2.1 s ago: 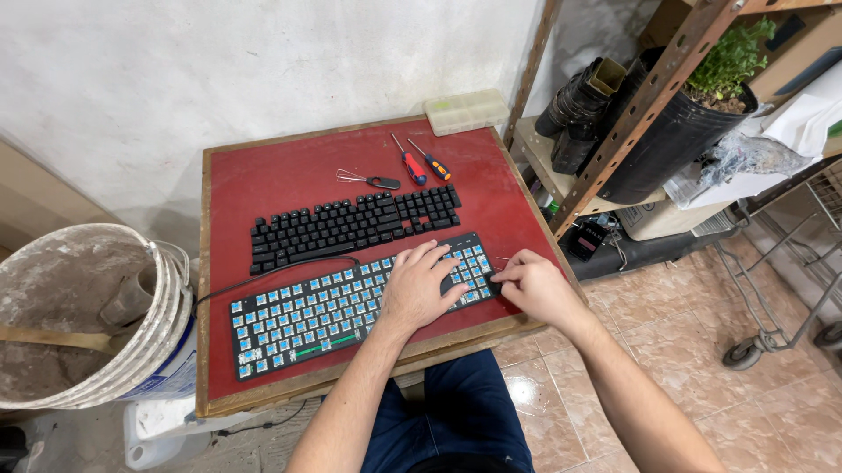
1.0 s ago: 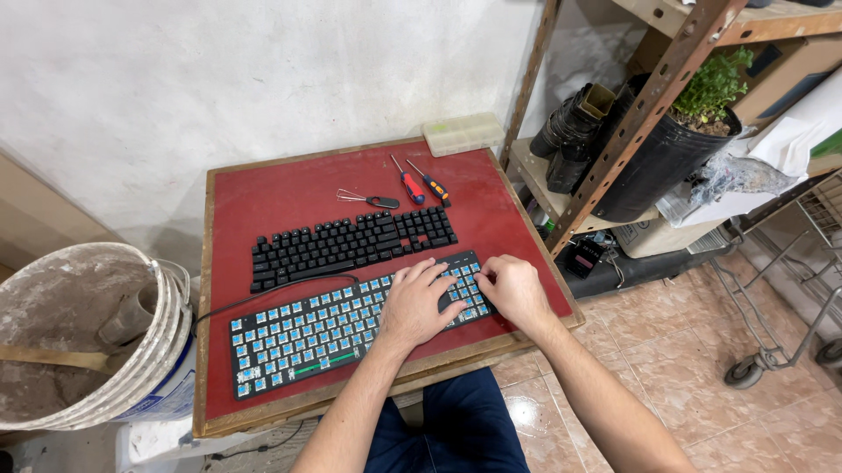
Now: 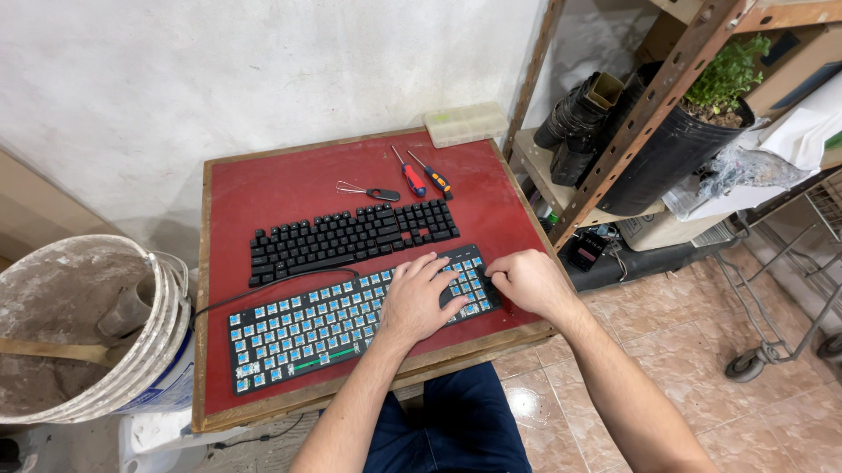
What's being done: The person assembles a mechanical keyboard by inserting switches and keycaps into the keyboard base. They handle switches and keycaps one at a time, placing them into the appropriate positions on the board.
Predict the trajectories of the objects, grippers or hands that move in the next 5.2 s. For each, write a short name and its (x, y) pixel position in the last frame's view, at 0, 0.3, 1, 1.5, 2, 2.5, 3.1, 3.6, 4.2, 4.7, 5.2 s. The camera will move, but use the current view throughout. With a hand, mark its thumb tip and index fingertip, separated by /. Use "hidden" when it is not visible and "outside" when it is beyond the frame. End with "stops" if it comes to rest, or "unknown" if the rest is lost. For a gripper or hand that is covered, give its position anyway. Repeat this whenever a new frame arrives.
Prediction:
small black keycap: hidden (463, 212) (479, 254) (477, 265) stops
small black keycap: hidden hidden hidden hidden hidden (464, 219) (473, 226) (467, 264) stops
small black keycap: hidden hidden hidden hidden hidden hidden hidden hidden hidden (477, 220) (471, 274)
right hand: (497, 277)/(494, 283) (471, 219)/(461, 210) (482, 254)/(476, 249) (496, 264)/(483, 264) (502, 272)/(485, 268) (472, 224)/(461, 219) (479, 228)/(478, 220) (472, 269)/(469, 257) (473, 249)/(466, 253) (477, 224)/(477, 220) (479, 280)/(480, 281)

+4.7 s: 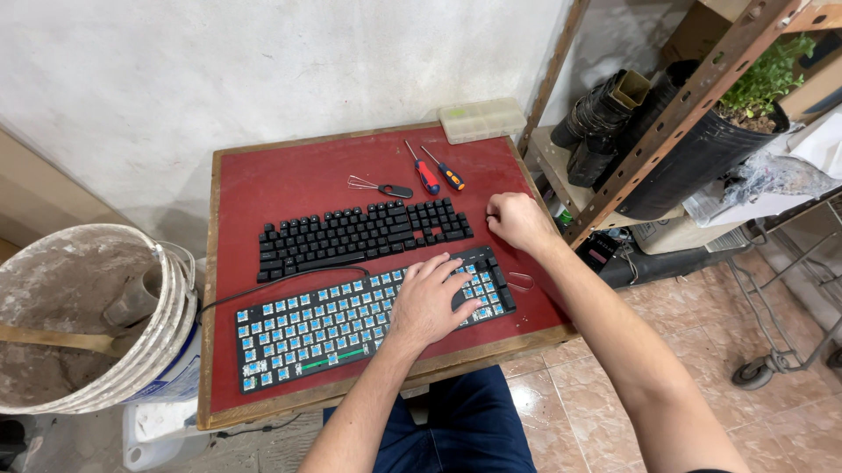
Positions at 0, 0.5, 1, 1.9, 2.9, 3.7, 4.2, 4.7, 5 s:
small black keycap: (491, 217) (485, 273) stops
small black keycap: hidden hidden hidden (496, 221) (485, 267) (488, 283) stops
right hand: (491, 220)/(490, 216) (493, 279)/(494, 280) (503, 277)/(492, 275) (497, 224)/(498, 222) (491, 263)/(490, 267) (474, 235)/(472, 221) (485, 230)/(480, 221) (505, 278)/(503, 271) (504, 312)/(503, 312)

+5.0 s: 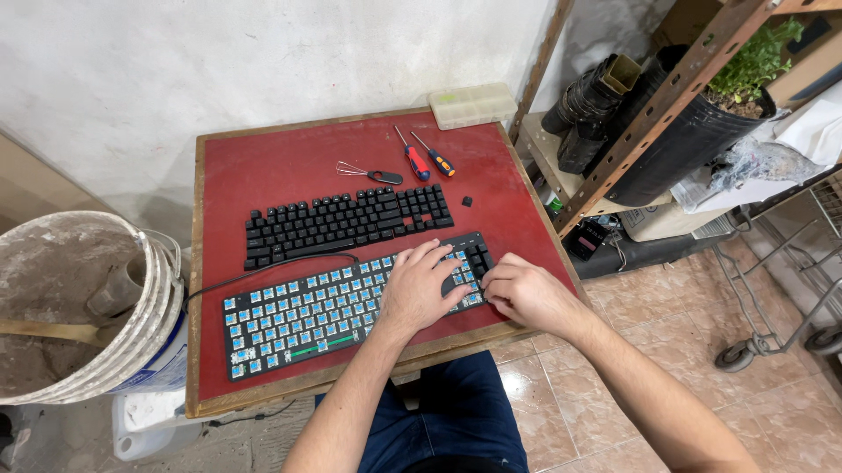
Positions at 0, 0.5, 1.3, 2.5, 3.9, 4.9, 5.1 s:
small black keycap: (467, 201) (467, 201) (467, 201) (487, 277) (487, 278) hidden hidden
small black keycap: hidden hidden (451, 225) (477, 293) (492, 289) stops
left hand: (467, 288)/(460, 263) (457, 252)/(456, 243) (445, 228)/(444, 231) (472, 303)/(467, 302) (474, 297)/(472, 298) (472, 281)/(469, 284) (476, 286)/(476, 282)
right hand: (495, 299)/(494, 298) (497, 298)/(498, 297) (482, 214)/(478, 205) (496, 278)/(493, 279) (502, 292)/(505, 292) (502, 285)/(494, 282) (493, 287)/(487, 280)

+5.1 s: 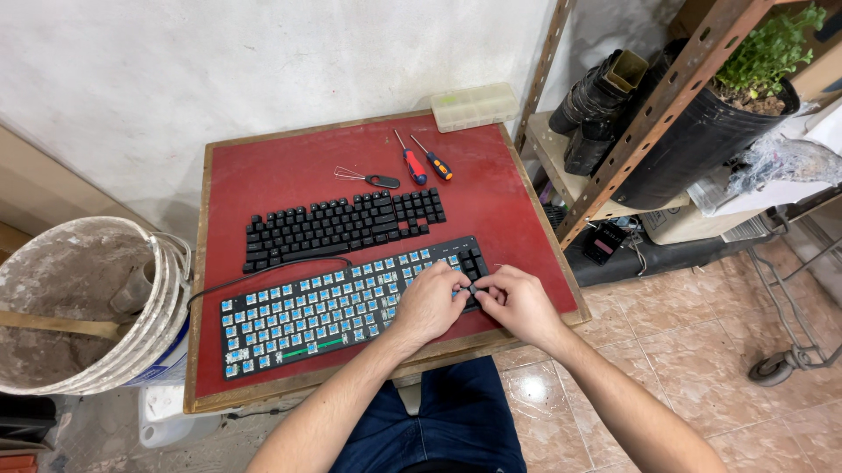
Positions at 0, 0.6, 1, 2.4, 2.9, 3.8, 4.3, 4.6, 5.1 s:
wide black keycap: (471, 289) (475, 284) (462, 304) stops
small black keycap: hidden hidden hidden (464, 257) (466, 289) (482, 281) (474, 282) (469, 289) (464, 291)
small black keycap: hidden hidden hidden (449, 266) (454, 296) (471, 282) (468, 276) (459, 290) (454, 294)
left hand: (466, 294)/(467, 290) (467, 289)/(470, 288) (431, 267)/(433, 263) (447, 271)/(444, 266) (452, 301)/(450, 303) (473, 291)/(479, 279) (469, 281)/(470, 273) (457, 289)/(459, 285) (424, 235)/(424, 233)
right hand: (483, 296)/(477, 289) (487, 286)/(480, 281) (495, 291)/(483, 290) (472, 258)/(465, 249) (472, 294)/(471, 293) (489, 289)/(485, 277) (480, 286)/(475, 285) (483, 290)/(478, 289) (481, 266)/(472, 272)

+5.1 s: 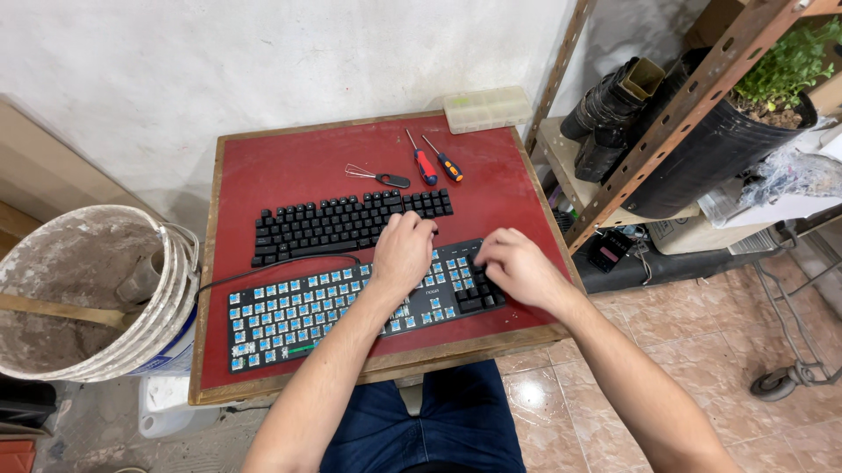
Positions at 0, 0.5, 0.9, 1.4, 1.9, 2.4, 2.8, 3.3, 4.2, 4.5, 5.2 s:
small black keycap: hidden (466, 225) (471, 267) (470, 285) (468, 283) (468, 283) (468, 283) (468, 283) (468, 283) hidden hidden
small black keycap: hidden (455, 223) (452, 259) (457, 288) (456, 286) (456, 286) (456, 286) (456, 286) (456, 286) hidden hidden
small black keycap: hidden hidden hidden hidden (445, 204) (464, 232) (464, 271) (464, 272) (464, 272) hidden hidden
small black keycap: hidden hidden hidden hidden (434, 205) (448, 229) (452, 274) (453, 275) (453, 275) hidden hidden
small black keycap: hidden hidden hidden hidden hidden (441, 192) (441, 192) (441, 192) (467, 237) (462, 259) (460, 258)
small black keycap: hidden hidden hidden hidden hidden (432, 193) (432, 193) (432, 193) (451, 227) (450, 261) (451, 261)
left hand: (433, 236)/(432, 234) (448, 226)/(448, 226) (452, 262)/(449, 259) (445, 294)/(447, 293) (434, 217)/(435, 210) (448, 234)/(443, 229) (448, 280)/(447, 279) (436, 245)/(440, 244) (449, 233)/(446, 226) (450, 267)/(447, 260) (437, 270)/(445, 262)
right hand: (490, 269)/(481, 274) (473, 231)/(470, 225) (477, 271)/(474, 266) (485, 285)/(480, 285) (464, 221)/(452, 207) (469, 235)/(470, 229) (472, 275)/(469, 274) (473, 250)/(463, 254) (473, 239)/(471, 231) (468, 261)/(463, 259) (473, 252)/(463, 255)

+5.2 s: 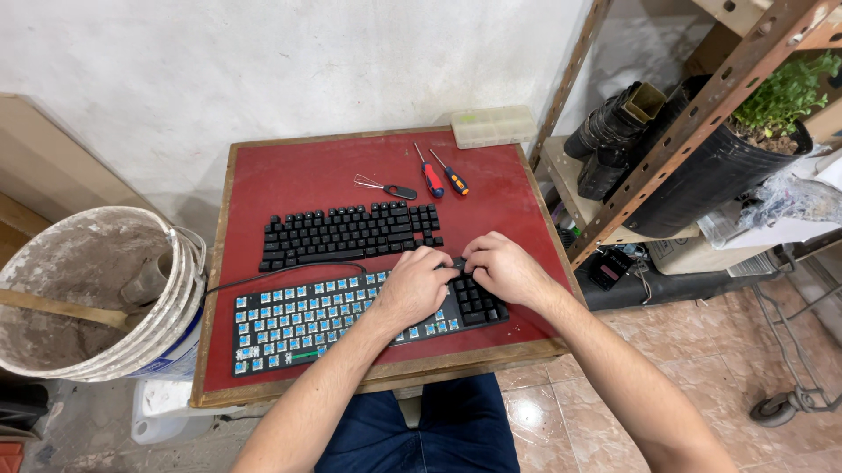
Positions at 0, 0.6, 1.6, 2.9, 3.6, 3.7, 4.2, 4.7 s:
black arrow keycap: (438, 242) (439, 241) (453, 324) (448, 335) hidden hidden hidden (455, 325)
black arrow keycap: (429, 242) (428, 242) (430, 331) stops
black arrow keycap: hidden hidden (428, 244) (428, 238) (439, 281) (439, 297) (441, 317) (441, 315)
left hand: (442, 282)/(450, 274) (424, 250)/(423, 242) (432, 335)/(430, 332) (423, 242)/(423, 239) (441, 284)/(437, 278) (440, 302)/(437, 296) (427, 324)/(434, 323) (424, 279)/(425, 279)
right hand: (479, 265)/(469, 268) (445, 246)/(446, 240) (453, 321)/(456, 318) (453, 342)/(454, 338) (451, 328)/(454, 328) (452, 329)/(456, 328) (467, 329)/(460, 328) (454, 272)/(444, 272)

